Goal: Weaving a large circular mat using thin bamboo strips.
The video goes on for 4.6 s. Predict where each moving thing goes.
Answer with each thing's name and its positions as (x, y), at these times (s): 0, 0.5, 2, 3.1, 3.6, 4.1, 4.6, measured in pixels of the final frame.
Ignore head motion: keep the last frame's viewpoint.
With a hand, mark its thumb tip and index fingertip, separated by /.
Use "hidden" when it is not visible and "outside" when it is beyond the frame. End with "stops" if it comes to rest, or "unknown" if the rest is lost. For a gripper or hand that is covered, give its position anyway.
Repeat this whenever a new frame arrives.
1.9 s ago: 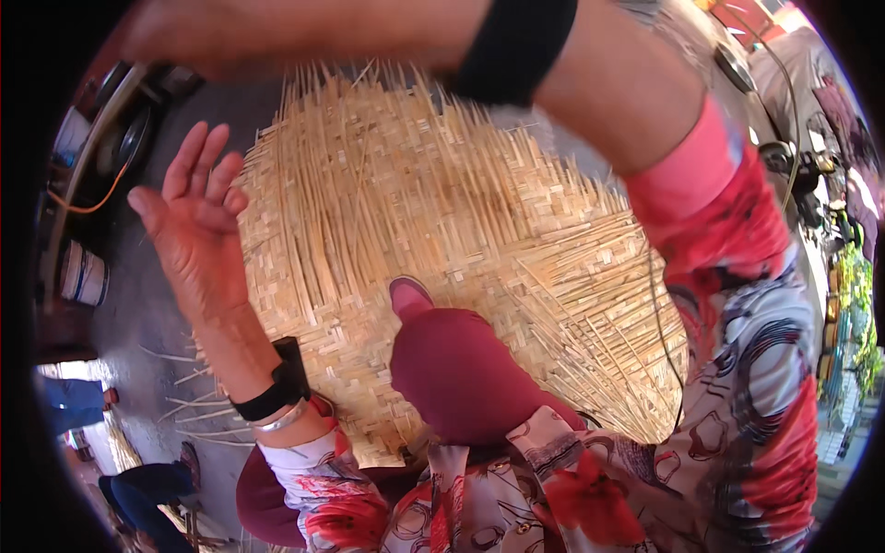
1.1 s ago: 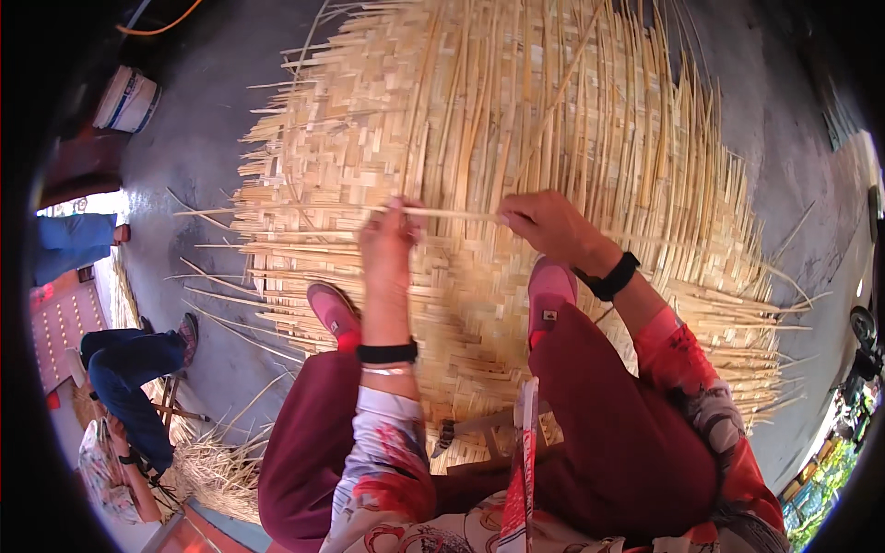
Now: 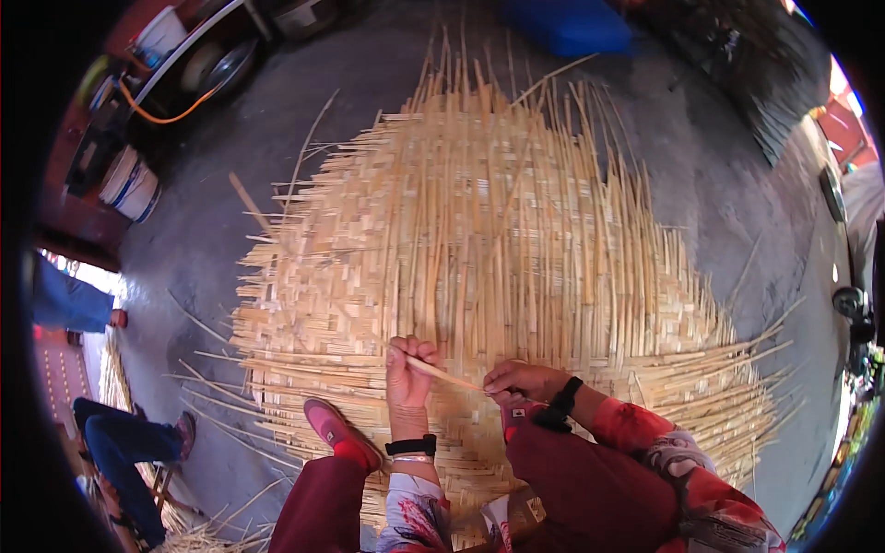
long thin bamboo strip: (445, 375) (439, 366) (526, 397) (555, 236) (500, 241) (506, 248) (491, 302)
left hand: (387, 355)/(399, 349) (366, 354)/(376, 359) (466, 380)/(464, 397) (448, 340)/(449, 332) (474, 319)/(464, 311) (477, 320)/(466, 318) (473, 321)/(467, 322)
right hand: (485, 388)/(491, 396) (490, 359)/(491, 357) (594, 405)/(599, 403) (544, 276)/(541, 280) (501, 287)/(500, 286) (496, 306)/(493, 307) (498, 315)/(490, 308)

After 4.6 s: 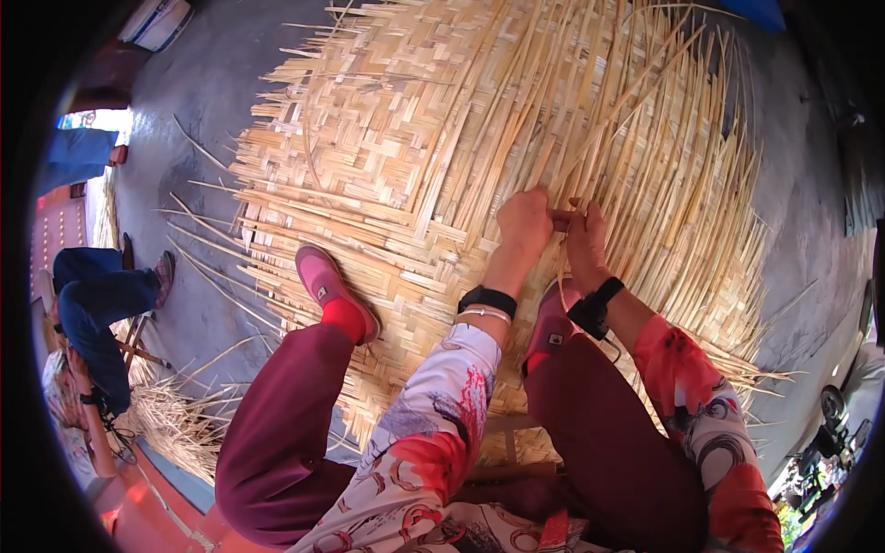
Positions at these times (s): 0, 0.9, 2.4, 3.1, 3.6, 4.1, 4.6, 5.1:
long thin bamboo strip: (567, 194) (454, 202) (453, 222) hidden hidden hidden hidden (442, 212)
left hand: (539, 207)/(531, 205) (394, 179)/(403, 176) (384, 198)/(382, 208) (484, 205)/(471, 197) (483, 194)/(477, 187) (501, 198)/(488, 194) (509, 204)/(503, 195) (400, 209)/(395, 193)
right hand: (570, 212)/(563, 201) (541, 243)/(544, 241) (567, 247)/(570, 242) (509, 209)/(521, 218) (516, 209)/(525, 222) (511, 212)/(521, 224) (513, 202)/(514, 210) (506, 215)/(512, 214)

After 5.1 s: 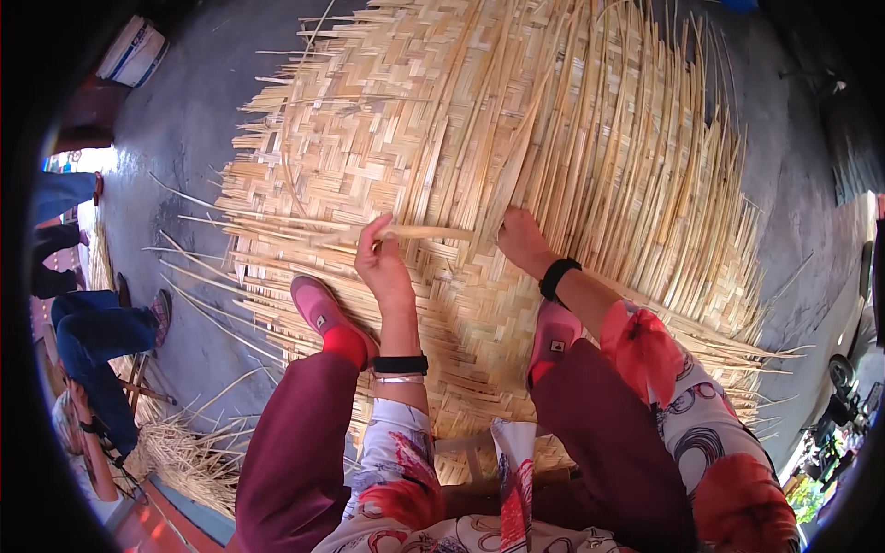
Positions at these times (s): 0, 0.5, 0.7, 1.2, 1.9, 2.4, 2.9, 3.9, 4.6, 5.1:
long thin bamboo strip: (431, 232) (309, 242) (316, 210) (315, 333) (394, 234) (443, 253) hidden hidden (374, 235) (375, 226)
left hand: (389, 232)/(383, 217) (355, 241)/(359, 229) (335, 271)/(343, 257) (266, 282)/(281, 285) (346, 237)/(354, 241) (431, 198)/(438, 189) (455, 215)/(446, 214) (439, 223)/(439, 223) (313, 217)/(317, 200) (418, 205)/(403, 205)
right hand: (496, 227)/(502, 226) (568, 220)/(567, 199) (623, 264)/(621, 258) (634, 259)/(629, 248) (429, 228)/(432, 222) (466, 216)/(476, 224) (470, 213)/(484, 223) (447, 220)/(446, 205) (402, 216)/(397, 195) (419, 201)/(435, 204)

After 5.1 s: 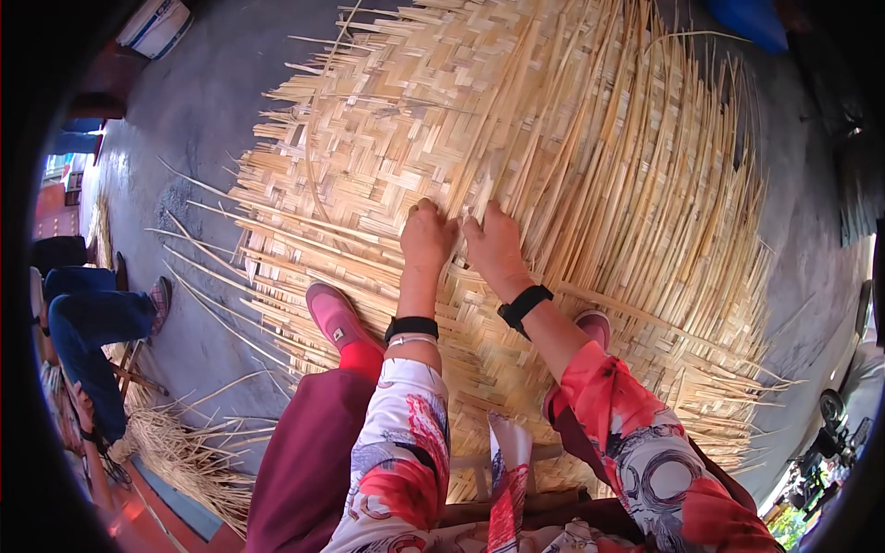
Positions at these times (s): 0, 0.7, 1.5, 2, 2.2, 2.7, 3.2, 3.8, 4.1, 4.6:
long thin bamboo strip: (408, 238) (412, 225) (377, 249) (380, 252) hidden hidden hidden hidden hidden hidden
left hand: (452, 220)/(436, 219) (397, 210)/(400, 195) (340, 227)/(341, 220) (341, 226)/(340, 218) (333, 230)/(331, 221) unknown
right hand: (458, 219)/(473, 223) (447, 249)/(438, 242) (383, 251)/(340, 227) (600, 328)/(578, 307) (633, 332)/(622, 305) (634, 395)/(645, 382) (673, 378)/(662, 369) (683, 346)/(665, 338) (654, 331)/(666, 321) (687, 351)/(684, 346)

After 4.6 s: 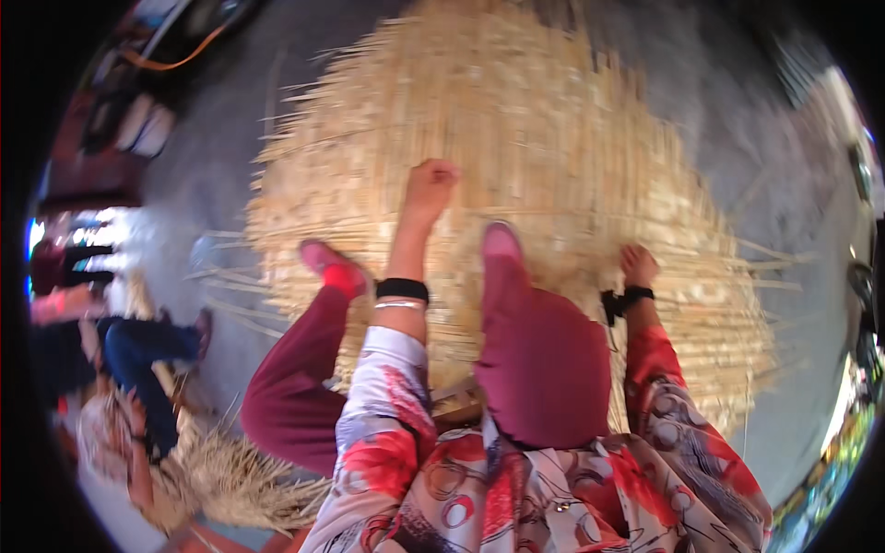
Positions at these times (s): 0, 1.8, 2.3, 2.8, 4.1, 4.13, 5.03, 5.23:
long thin bamboo strip: hidden hidden hidden hidden (416, 197) (416, 191) (416, 141) (456, 123)
left hand: (457, 178)/(457, 173) (124, 434)/(121, 427) unknown
right hand: (641, 248)/(638, 246) (637, 213)/(628, 211) unknown

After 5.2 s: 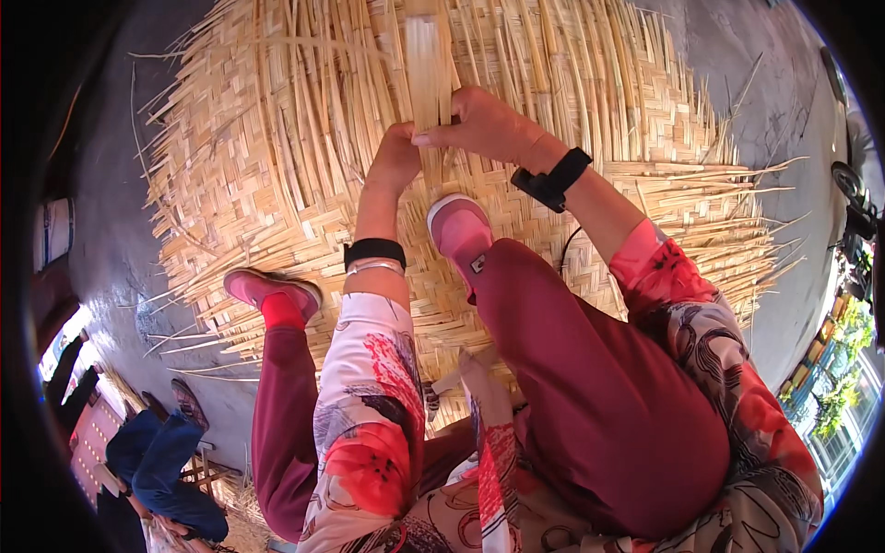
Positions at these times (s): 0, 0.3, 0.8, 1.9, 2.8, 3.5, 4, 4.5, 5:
long thin bamboo strip: (353, 62) (474, 75) (477, 77) (538, 51) (415, 94) (595, 67) (608, 57) (433, 85) (457, 75)
left hand: (434, 148)/(430, 138) (390, 149)/(389, 141) (406, 211)/(400, 172) (474, 153)/(468, 159) (440, 144)/(438, 168) (446, 134)/(450, 140) (542, 169)/(534, 151) (489, 141)/(486, 161) (492, 153)/(479, 177)
right hand: (412, 147)/(439, 142) (471, 154)/(464, 140) (465, 165)/(466, 162) (554, 104)/(543, 91) (458, 93)/(466, 93) (606, 108)/(602, 109) (636, 71)/(596, 70) (528, 89)/(523, 87) (505, 116)/(517, 116)

